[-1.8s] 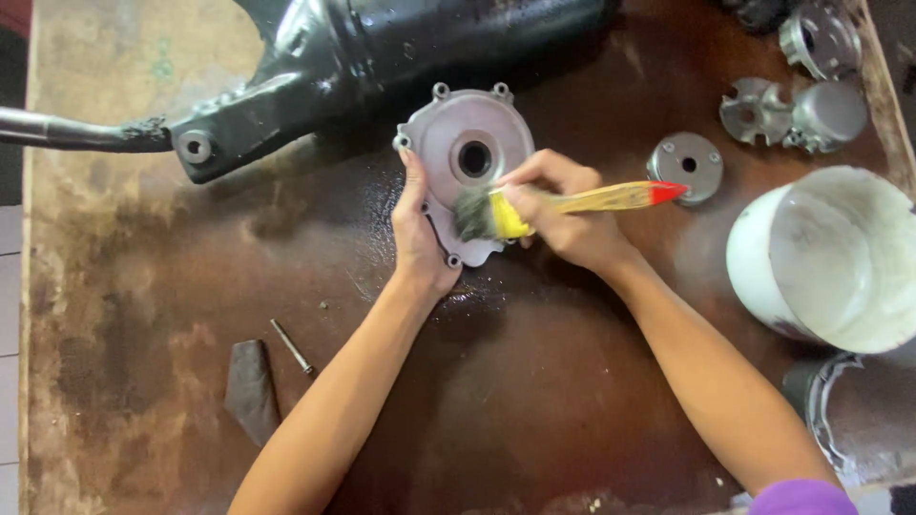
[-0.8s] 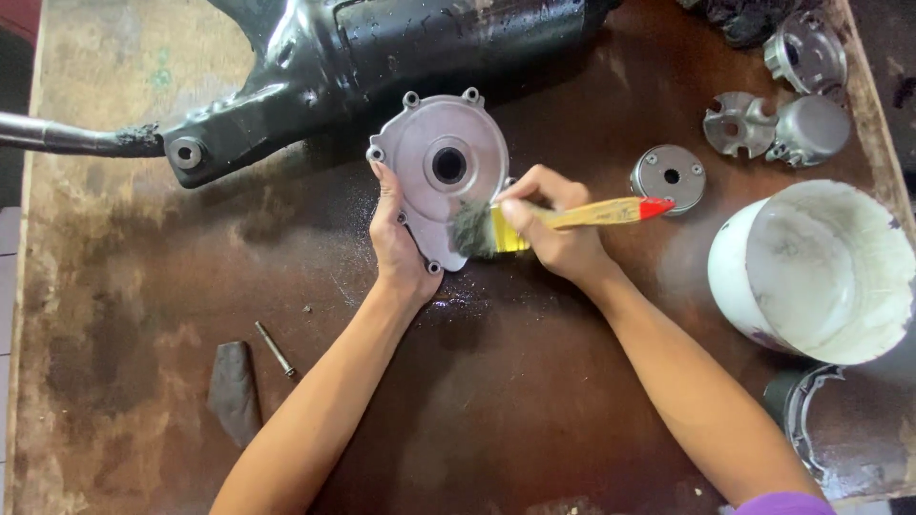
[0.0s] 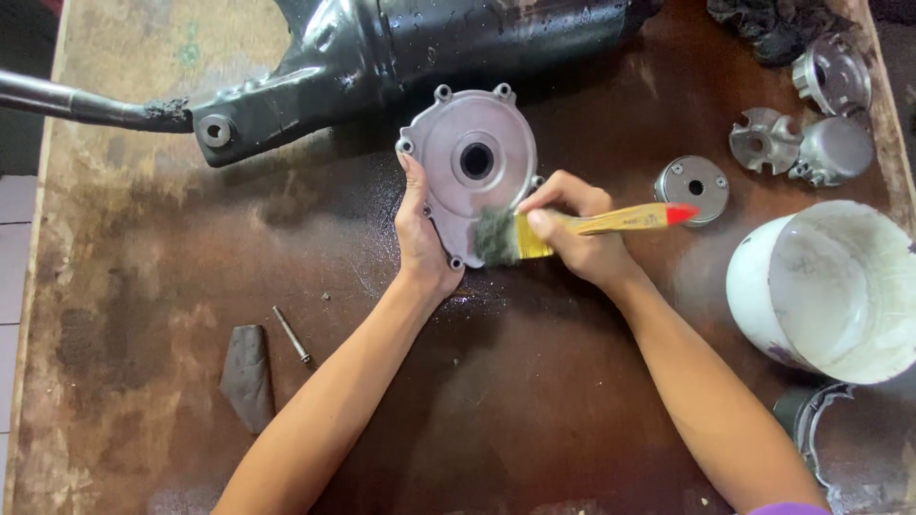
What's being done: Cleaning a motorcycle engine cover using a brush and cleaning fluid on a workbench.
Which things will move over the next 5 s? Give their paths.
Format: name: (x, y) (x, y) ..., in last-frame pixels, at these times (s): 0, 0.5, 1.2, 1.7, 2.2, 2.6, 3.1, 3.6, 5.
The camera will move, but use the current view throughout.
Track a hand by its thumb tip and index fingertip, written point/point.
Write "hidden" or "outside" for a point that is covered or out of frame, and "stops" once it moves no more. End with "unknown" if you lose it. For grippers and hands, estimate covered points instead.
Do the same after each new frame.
silver metal engine cover: (469, 170) (474, 172) (490, 181) (505, 192) (492, 186) (467, 168) (469, 171) (471, 173) (502, 182)
yellow paintbrush with red tip: (581, 226) (584, 214) (577, 209) (551, 230) (572, 236) (589, 213) (593, 215) (574, 241) (565, 211)
left hand: (400, 160)/(453, 137) (408, 160)/(460, 142) (435, 155)/(491, 145) (447, 164)/(499, 157) (434, 163)/(481, 150) (400, 161)/(449, 140) (404, 164)/(450, 140) (403, 161)/(455, 140) (445, 171)/(493, 162)
right hand: (549, 197)/(543, 197) (545, 182)/(543, 172) (532, 178)/(543, 156) (514, 194)/(522, 166) (547, 188)/(546, 168) (543, 193)/(548, 179) (544, 188)/(536, 183) (524, 215)/(520, 205) (518, 193)/(522, 162)

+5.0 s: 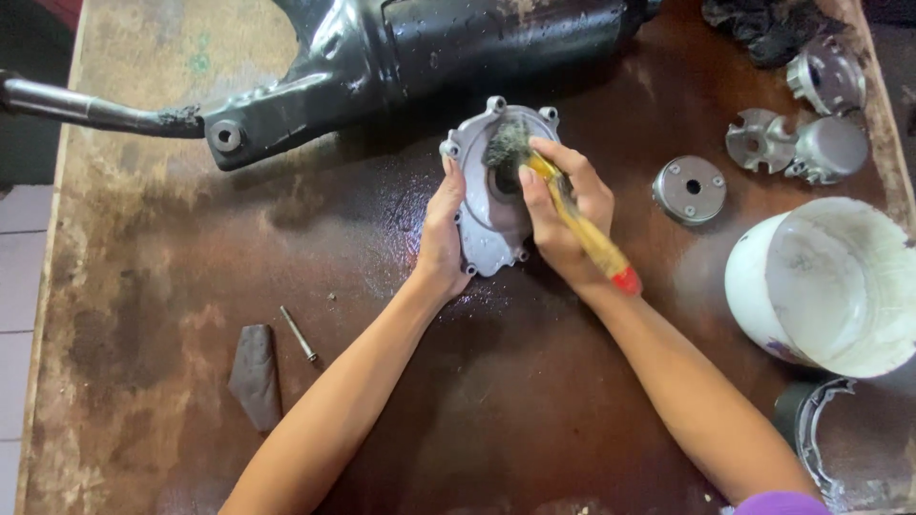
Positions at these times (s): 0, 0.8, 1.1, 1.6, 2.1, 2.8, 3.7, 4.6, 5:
silver metal engine cover: (499, 182) (477, 172) (467, 172) (468, 171) (473, 174) (484, 182) (468, 175) stops
yellow paintbrush with red tip: (561, 207) (606, 215) (600, 212) (590, 214) (567, 237) (555, 230) (579, 226) (584, 203) (561, 234)
left hand: (445, 171)/(491, 163) (415, 166)/(456, 148) (402, 165)/(445, 142) (402, 167)/(449, 143) (408, 164)/(458, 145) (425, 163)/(480, 151) (409, 165)/(454, 146) (412, 163)/(464, 146) (413, 162)/(466, 145)
right hand: (515, 192)/(519, 161) (559, 185)/(547, 178) (557, 184)/(545, 180) (539, 195)/(529, 189) (512, 221)/(505, 209) (523, 197)/(524, 173) (539, 195)/(532, 179) (533, 180)/(531, 157) (526, 198)/(520, 171)

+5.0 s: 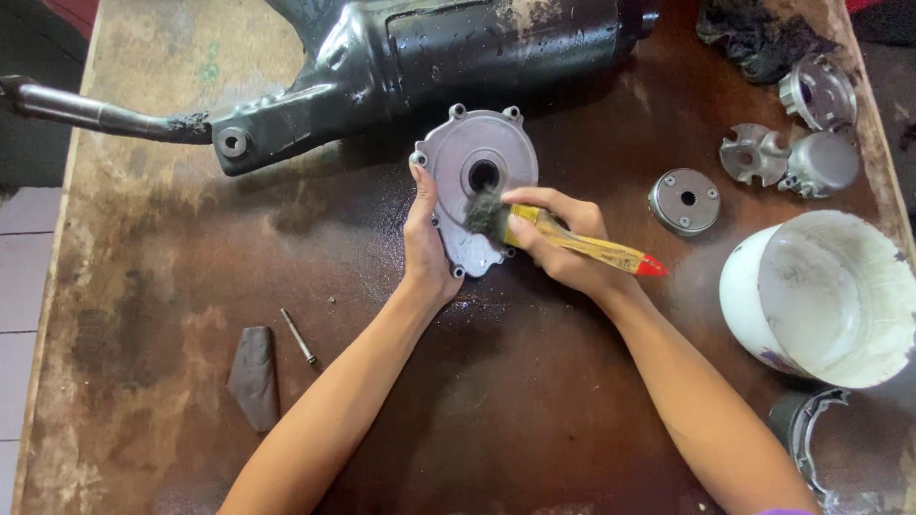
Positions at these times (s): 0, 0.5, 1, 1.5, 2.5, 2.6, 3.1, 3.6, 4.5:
silver metal engine cover: (477, 185) (478, 182) (482, 182) (479, 181) (478, 184) (480, 185) (485, 187) (489, 192) (507, 189)
yellow paintbrush with red tip: (563, 240) (572, 230) (581, 220) (589, 205) (582, 210) (581, 214) (586, 202) (572, 190) (897, 284)
left hand: (417, 169)/(469, 152) (417, 169)/(471, 154) (421, 162)/(477, 152) (423, 167)/(478, 157) (424, 167)/(478, 156) (424, 168)/(476, 155) (429, 168)/(483, 159) (433, 171)/(485, 163) (459, 161)/(499, 133)
right hand: (528, 204)/(522, 178) (534, 197)/(529, 175) (542, 186)/(540, 164) (549, 178)/(542, 160) (537, 186)/(530, 167) (542, 187)/(538, 164) (547, 173)/(544, 151) (520, 166)/(525, 140) (850, 245)/(850, 229)

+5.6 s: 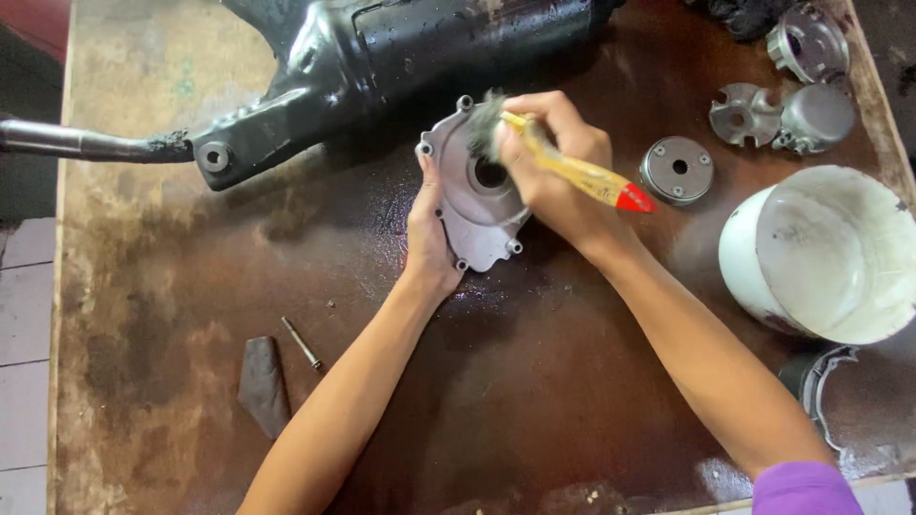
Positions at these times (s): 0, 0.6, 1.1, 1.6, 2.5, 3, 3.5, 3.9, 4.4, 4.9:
silver metal engine cover: (479, 180) (480, 184) (477, 178) (478, 181) (462, 177) (461, 174) (462, 173) (466, 178) (467, 177) (471, 172)
yellow paintbrush with red tip: (555, 162) (537, 183) (543, 177) (585, 186) (580, 220) (573, 218) (582, 195) (562, 234) (569, 221) (597, 198)
left hand: (417, 163)/(467, 152) (422, 166)/(468, 158) (417, 159)/(473, 153) (416, 163)/(467, 151) (401, 168)/(443, 148) (397, 167)/(446, 147) (401, 170)/(447, 150) (399, 171)/(448, 149) (396, 167)/(453, 147) (404, 162)/(450, 145)
right hand: (502, 134)/(506, 113) (488, 152)/(492, 126) (479, 187)/(470, 162) (516, 182)/(513, 155) (539, 186)/(534, 173) (539, 174)/(538, 160) (545, 161)/(542, 142) (508, 231)/(498, 216) (532, 184)/(527, 168) (548, 168)/(540, 160)

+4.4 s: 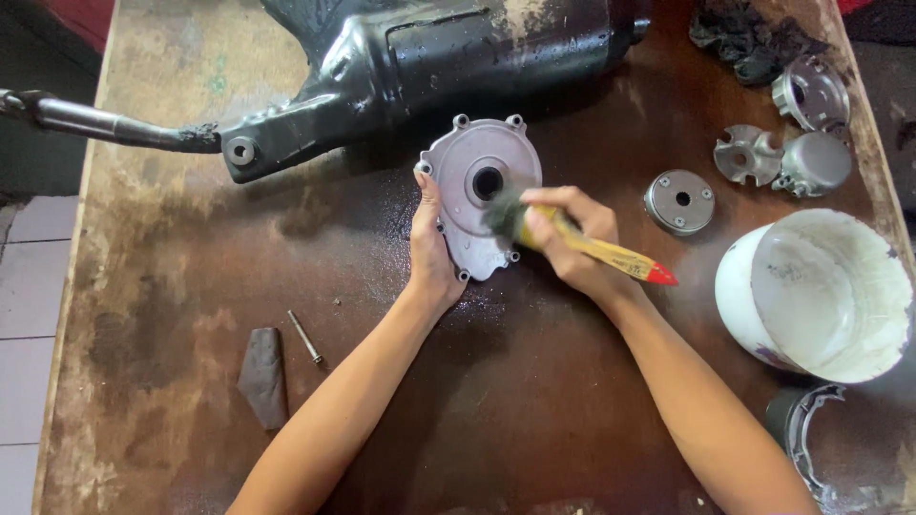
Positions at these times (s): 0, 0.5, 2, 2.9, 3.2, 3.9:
yellow paintbrush with red tip: (575, 243) (603, 224) (577, 244) (560, 247) (553, 240) (541, 190)
right hand: (543, 206)/(539, 190) (559, 192)/(552, 183) (545, 213)/(539, 201) (511, 234)/(503, 208) (491, 251)/(482, 222) (503, 145)/(504, 117)

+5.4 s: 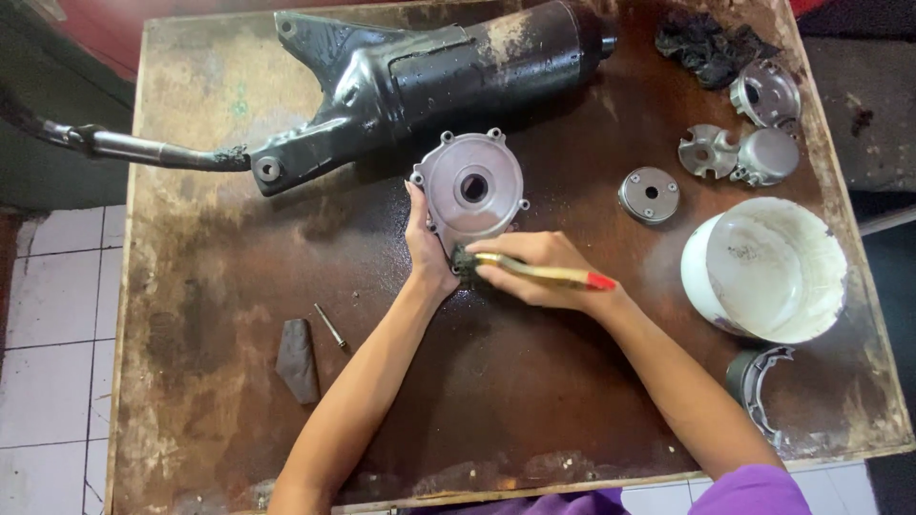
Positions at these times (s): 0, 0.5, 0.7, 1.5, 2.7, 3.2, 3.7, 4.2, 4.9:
yellow paintbrush with red tip: (532, 272) (545, 240) (561, 225) (543, 223) (530, 194) (550, 238) (552, 246) (546, 229) (509, 232)
left hand: (403, 186)/(455, 167) (404, 188)/(459, 172) (406, 188)/(455, 172) (407, 187)/(461, 173) (423, 185)/(474, 176) (412, 188)/(461, 173) stops
right hand: (486, 268)/(475, 243) (512, 209)/(507, 189) (516, 217)/(508, 199) (488, 235)/(481, 212) (476, 192)/(470, 161) (500, 241)/(491, 217) (518, 221)/(512, 200) (505, 212)/(504, 188) (470, 216)/(462, 185)

